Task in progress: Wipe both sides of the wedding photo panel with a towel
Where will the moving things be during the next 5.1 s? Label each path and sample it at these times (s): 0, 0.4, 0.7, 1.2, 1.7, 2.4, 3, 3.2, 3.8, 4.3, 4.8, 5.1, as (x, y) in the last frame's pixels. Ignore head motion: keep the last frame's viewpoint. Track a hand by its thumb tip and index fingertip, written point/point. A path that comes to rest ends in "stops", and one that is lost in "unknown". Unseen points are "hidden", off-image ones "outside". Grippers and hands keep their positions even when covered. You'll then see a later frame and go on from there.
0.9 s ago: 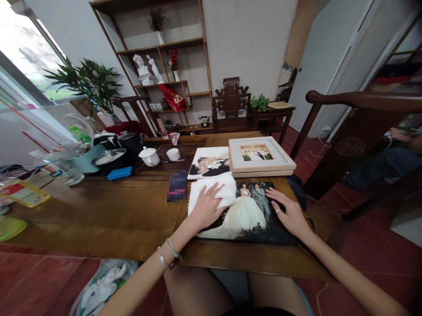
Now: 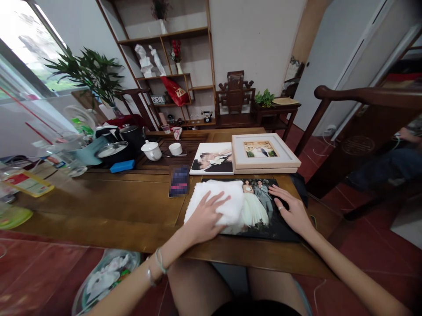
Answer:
white towel: (216, 202) (215, 199) (210, 188) (212, 200) (224, 213) (236, 210) (243, 191) (250, 221) (251, 202) (244, 200) (254, 184) (236, 187)
left hand: (226, 225)/(223, 223) (224, 219)/(218, 218) (220, 203)/(216, 200) (220, 220)/(214, 217) (231, 239)/(228, 234) (248, 239)/(245, 230) (260, 208)/(255, 200) (267, 247)/(261, 234) (268, 221)/(263, 211) (256, 219)/(257, 212) (262, 192)/(264, 190) (237, 203)/(242, 202)

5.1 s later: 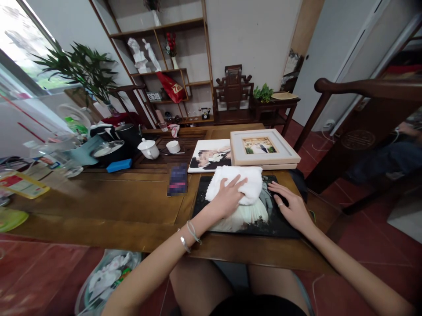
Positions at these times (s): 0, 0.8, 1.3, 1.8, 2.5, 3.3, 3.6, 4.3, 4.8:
white towel: (235, 184) (217, 192) (214, 191) (220, 218) (216, 195) (215, 187) (235, 229) (251, 235) (240, 194)
left hand: (236, 201)/(241, 200) (235, 215)/(226, 208) (227, 214)/(219, 208) (225, 247)/(223, 240) (226, 217)/(222, 212) (225, 207)/(223, 202) (239, 262)/(243, 248) (265, 270)/(264, 253) (257, 217)/(252, 208)

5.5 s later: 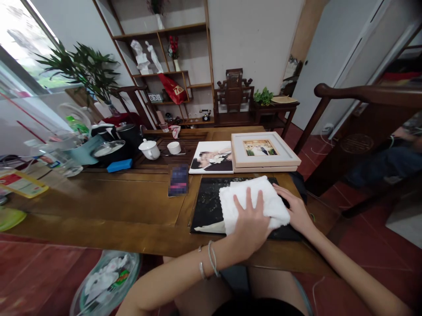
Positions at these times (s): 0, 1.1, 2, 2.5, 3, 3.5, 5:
white towel: (253, 205) (248, 184) (216, 200) (220, 215) (214, 182) (232, 227) (239, 211)
left hand: (275, 228)/(269, 211) (268, 196)/(266, 188) (228, 223)/(221, 219) (232, 245)/(227, 239) (226, 200)/(221, 195) (242, 261)/(238, 249) (259, 238)/(251, 228)

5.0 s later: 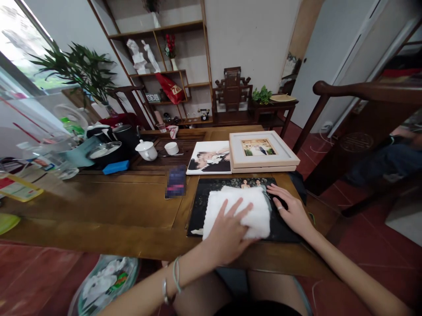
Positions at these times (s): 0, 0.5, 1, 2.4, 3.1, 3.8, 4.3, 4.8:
white towel: (237, 213) (251, 225) (245, 196) (250, 183) (202, 203) (247, 204) (221, 227) (153, 228)
left hand: (258, 240)/(250, 230) (274, 256)/(266, 241) (267, 216)/(260, 206) (267, 194)/(266, 193) (207, 224)/(213, 224) (251, 224)/(256, 214) (224, 250)/(232, 246) (154, 250)/(169, 240)
right hand: (275, 199)/(266, 192) (275, 199)/(266, 192) (275, 199)/(266, 192) (274, 198)/(266, 192) (274, 198)/(266, 191) (275, 199)/(267, 191) (276, 196)/(272, 188) (262, 215)/(258, 197)

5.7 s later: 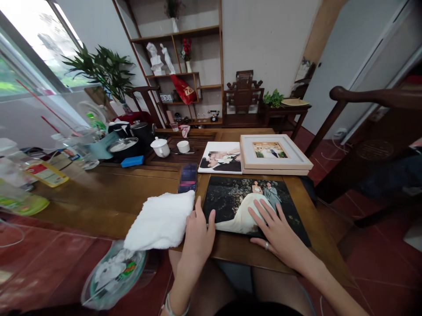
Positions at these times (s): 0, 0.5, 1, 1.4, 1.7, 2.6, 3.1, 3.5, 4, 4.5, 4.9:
white towel: (160, 220) (160, 220) (160, 220) (160, 220) (160, 220) (160, 220) (160, 220) (160, 220) (162, 218) (194, 198) (226, 191)
wedding photo panel with white back and stand: (254, 209) (250, 203) (293, 168) (276, 192) (261, 202) (258, 207) (253, 205) stops
left hand: (211, 210)/(200, 198) (210, 198)/(199, 192) (216, 206)/(208, 190) (226, 204)/(226, 199) (211, 196)/(213, 194) (230, 208)/(214, 191) (224, 203)/(214, 191) (223, 204)/(217, 192) (168, 239)/(175, 213) (188, 215)/(192, 203) (221, 202)/(229, 201)
right hand: (251, 236)/(248, 209) (261, 232)/(252, 205) (284, 215)/(289, 197) (269, 216)/(280, 203) (317, 216)/(318, 202) (303, 232)/(307, 219) (290, 236)/(297, 218) (292, 237)/(296, 219) (280, 200)/(276, 190) stops

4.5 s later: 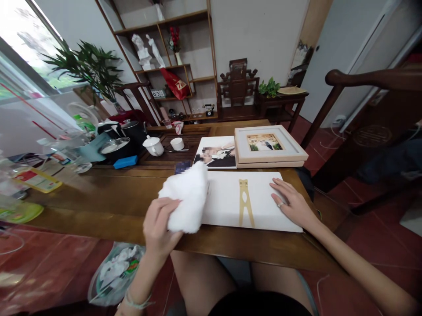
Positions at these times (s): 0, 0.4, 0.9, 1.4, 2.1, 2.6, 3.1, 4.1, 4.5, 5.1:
white towel: (186, 197) (219, 188) (219, 188) (218, 179) (219, 194) (220, 199) (220, 188) (226, 205) (233, 185) (241, 184)
left hand: (179, 216)/(181, 203) (214, 199)/(222, 198) (222, 205)/(224, 199) (224, 192)/(229, 182) (220, 210)/(224, 206) (221, 215)/(227, 212) (224, 203)/(228, 199) (228, 227)/(237, 217) (243, 202)/(245, 195) (251, 201)/(253, 193)

